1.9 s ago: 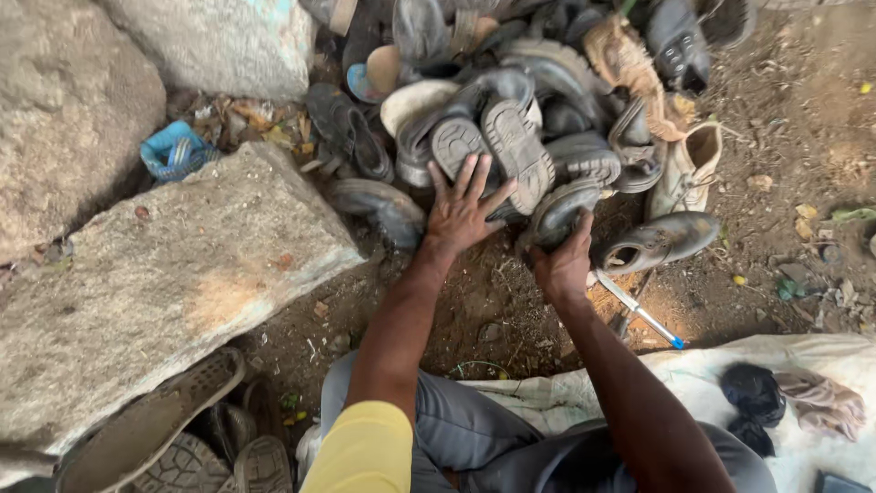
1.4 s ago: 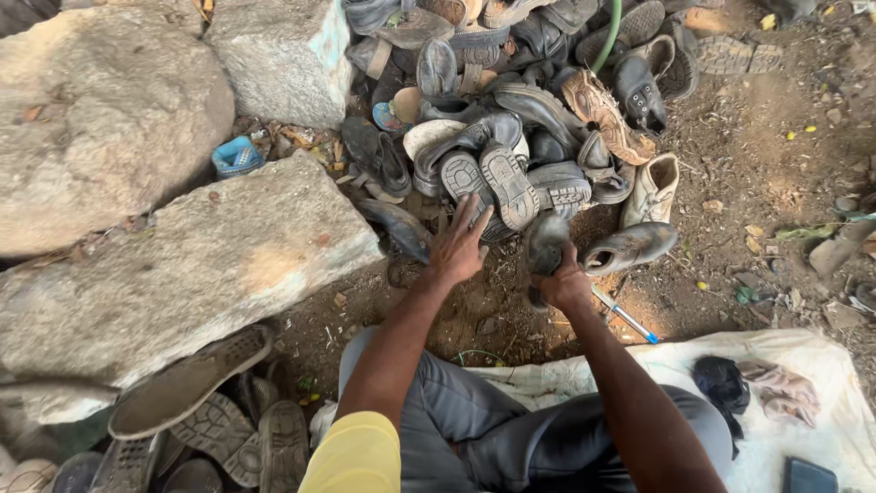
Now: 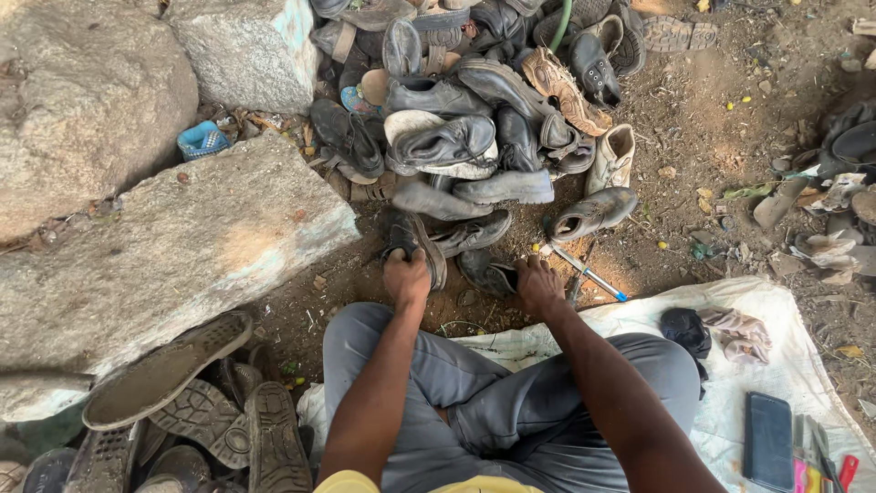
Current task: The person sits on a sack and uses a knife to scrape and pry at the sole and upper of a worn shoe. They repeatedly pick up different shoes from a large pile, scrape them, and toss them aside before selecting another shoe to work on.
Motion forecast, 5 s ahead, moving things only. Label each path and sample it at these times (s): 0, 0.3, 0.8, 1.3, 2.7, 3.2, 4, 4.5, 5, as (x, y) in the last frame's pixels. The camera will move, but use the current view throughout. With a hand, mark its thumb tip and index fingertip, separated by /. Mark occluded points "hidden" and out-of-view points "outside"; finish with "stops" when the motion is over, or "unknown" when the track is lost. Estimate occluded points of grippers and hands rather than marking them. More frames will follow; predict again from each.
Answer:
black lace-up shoe: (416, 246) (418, 265) (430, 255) (415, 239) (420, 240) (444, 268) (449, 267) (454, 272) (461, 276)
dusty grey shoe with brown-edged opening: (490, 274) (515, 285) (439, 67) hidden (432, 93) stops
grey shoe with treaded sole: (438, 201) (438, 201) (438, 201) (383, 61) hidden hidden hidden hidden hidden
dusty black strapped shoe: (472, 233) (472, 233) (472, 233) (472, 233) (429, 39) (376, 112) stops
left hand: (418, 250)/(412, 257) (423, 258)/(414, 265) (443, 256)/(432, 263) (447, 255)/(435, 265) (444, 256)/(437, 264) (414, 245)/(409, 245) (443, 262)/(434, 265) (445, 259)/(441, 272) (458, 260)/(448, 258)
right hand: (510, 305)/(517, 268) (531, 303)/(538, 268) (462, 221)/(466, 203) (412, 93)/(428, 80) (551, 228)/(567, 212) (572, 251)/(580, 251) (543, 259)/(545, 257) (485, 293)/(477, 290) (480, 303)/(481, 303)

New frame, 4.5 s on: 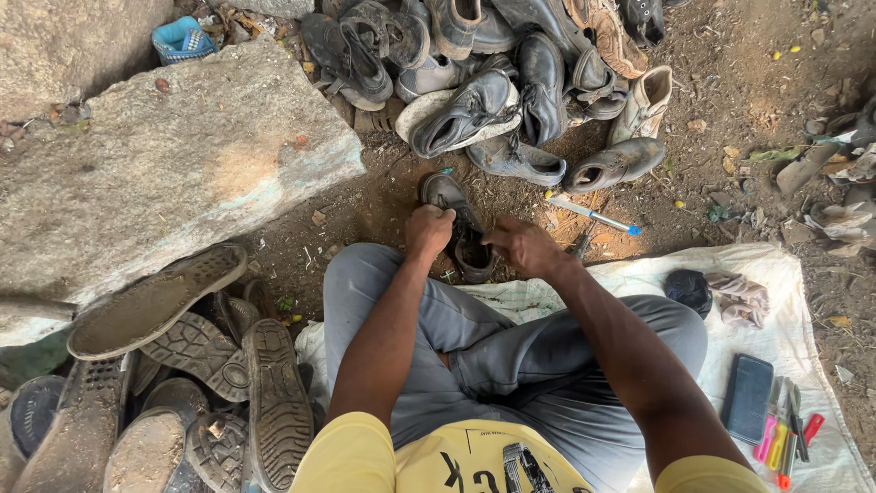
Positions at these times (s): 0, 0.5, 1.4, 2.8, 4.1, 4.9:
knife with blue-tipped handle: (593, 214) (593, 214) (593, 214) (593, 214) (581, 205) (511, 225)
black lace-up shoe: (458, 226) (466, 231) (461, 227) (726, 170) (451, 184) (453, 185)
left hand: (449, 211)/(442, 224) (463, 212)/(452, 209) (465, 197)/(457, 206) (479, 196)/(473, 188) (452, 222)/(418, 184) (463, 211)/(426, 176)
right hand: (490, 251)/(481, 247) (482, 261)/(483, 261) (495, 212)/(483, 221) (714, 172)/(782, 176) (595, 220)/(602, 207) (507, 239)/(509, 249)

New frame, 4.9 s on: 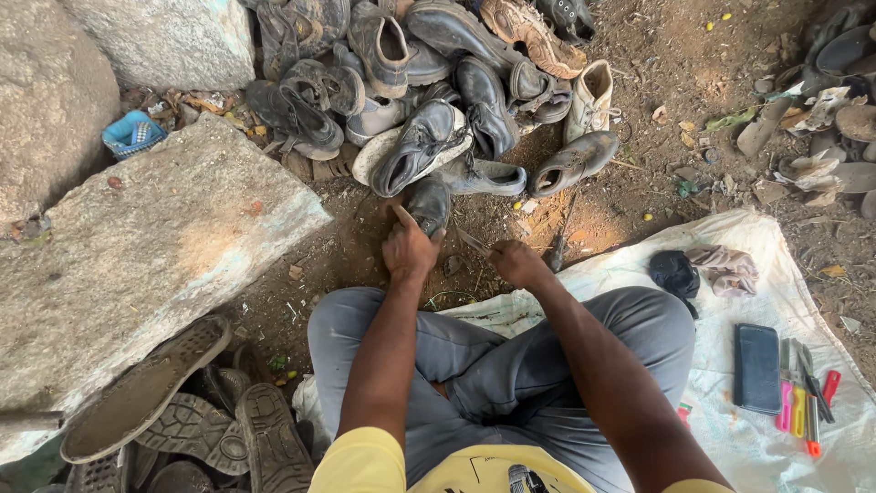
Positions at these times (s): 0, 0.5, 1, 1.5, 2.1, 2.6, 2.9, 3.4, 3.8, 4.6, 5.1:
knife with blue-tipped handle: (482, 246) (475, 242) (471, 249) (471, 242) (458, 269) (456, 293) (457, 289) (453, 299) (454, 304) (468, 329) (466, 311)
black lace-up shoe: (426, 212) (430, 224) (429, 227) (432, 224) (437, 225) (438, 227) (439, 225) (440, 224) (436, 219) (434, 218) (437, 211)
left hand: (442, 234)/(400, 209) (440, 239)/(407, 208) (440, 238)/(407, 210) (441, 238)/(410, 210) (445, 238)/(414, 210) (446, 237)/(415, 211) (445, 235)/(414, 209) (445, 236)/(416, 212) (446, 227)/(413, 207) (455, 218)/(416, 214) (455, 220)/(422, 197)
right hand: (490, 252)/(495, 260) (483, 244)/(486, 257) (480, 250)/(482, 263) (479, 246)/(478, 261) (461, 267)/(461, 260) (450, 295)/(442, 283) (442, 276)/(438, 266) (440, 283)/(432, 284) (440, 292)/(439, 294) (449, 316)/(450, 315) (452, 309)/(450, 314)

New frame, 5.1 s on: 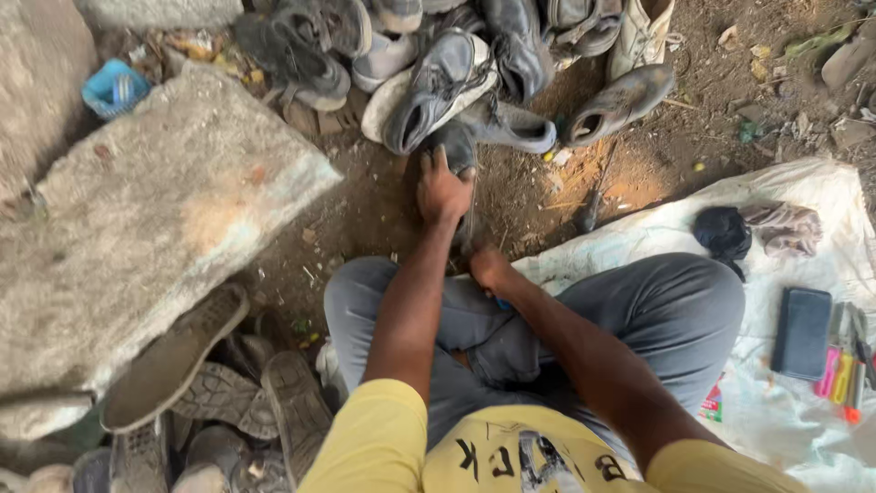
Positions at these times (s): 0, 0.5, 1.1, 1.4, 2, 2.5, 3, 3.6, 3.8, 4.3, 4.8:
knife with blue-tipped handle: (482, 271) (490, 270) (509, 223) (517, 203) (520, 235) (515, 249) (514, 248) (506, 211) (513, 208) (518, 197) (519, 193)
black lace-up shoe: (452, 167) (452, 177) (457, 185) (455, 180) (452, 180) (450, 181) (449, 180) (435, 182) (436, 180) (439, 176) (439, 184)
left hand: (472, 178)/(435, 152) (466, 164)/(430, 152) (488, 170)/(477, 172) (479, 155)/(470, 164) (477, 152)/(465, 164) (478, 150)/(464, 167) (481, 147)/(468, 163) (499, 200)/(483, 178) (499, 197)/(483, 175) (502, 190)/(487, 172) (504, 201)/(479, 191)
right hand: (467, 269)/(465, 273) (468, 258)/(467, 266) (517, 210)/(525, 221) (513, 201)/(517, 214) (502, 228)/(513, 243) (493, 231)/(506, 246) (493, 226)/(502, 243) (511, 206)/(502, 203) (515, 203)/(504, 203) (515, 195)/(514, 205) (521, 192)/(520, 202)

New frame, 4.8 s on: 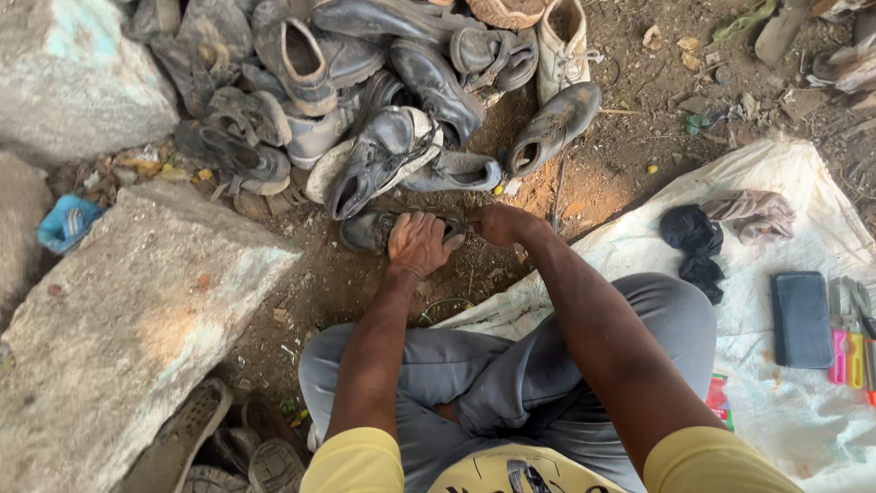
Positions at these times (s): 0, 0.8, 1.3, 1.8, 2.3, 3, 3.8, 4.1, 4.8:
knife with blue-tipped handle: (476, 223) (479, 232) (469, 235) (475, 242) (476, 245) (470, 240) (468, 242) (471, 241) (475, 235)
black lace-up shoe: (394, 233) (395, 232) (389, 229) (385, 234) (392, 241) (388, 250) stops
left hand: (461, 236)/(436, 230) (453, 218)/(434, 227) (452, 213)/(434, 223) (454, 219)/(431, 226) (425, 235)/(426, 233) (421, 239)/(426, 214) (435, 222)/(433, 228) (438, 219)/(436, 228) (435, 229)/(425, 231)
right hand: (477, 222)/(479, 231) (479, 227)/(474, 233) (473, 236)/(470, 244) (476, 241)/(477, 247) (482, 241)/(480, 253) (485, 244)/(482, 252) (477, 246)/(479, 251) (485, 241)/(484, 252) (482, 238)/(481, 246)

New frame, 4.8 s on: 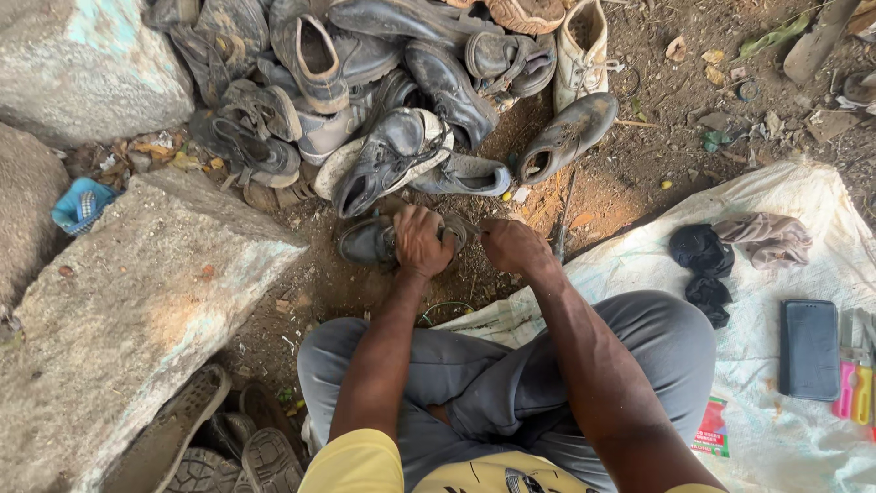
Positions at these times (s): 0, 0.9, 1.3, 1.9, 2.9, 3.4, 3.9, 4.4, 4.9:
knife with blue-tipped handle: (482, 231) (482, 217) (465, 223) (472, 234) (488, 257) (487, 286) (482, 288) (461, 251) (452, 275)
black lace-up shoe: (396, 238) (390, 233) (390, 234) (396, 238) (404, 234) (407, 231) (403, 238) (396, 271) (396, 268)
left hand: (444, 222)/(434, 224) (445, 228)/(438, 223) (443, 226)/(437, 223) (444, 224)/(439, 225) (455, 207)/(448, 223) (459, 207)/(452, 223) (446, 198)/(444, 218) (444, 247)/(420, 215) (434, 233)/(418, 216)
right hand: (488, 235)/(488, 243) (482, 222)/(483, 233) (468, 228)/(480, 239) (470, 240)/(478, 250) (478, 257)/(486, 270) (468, 264)/(466, 278) (465, 261)/(459, 276) (460, 246)/(458, 252) (464, 286)/(462, 281)

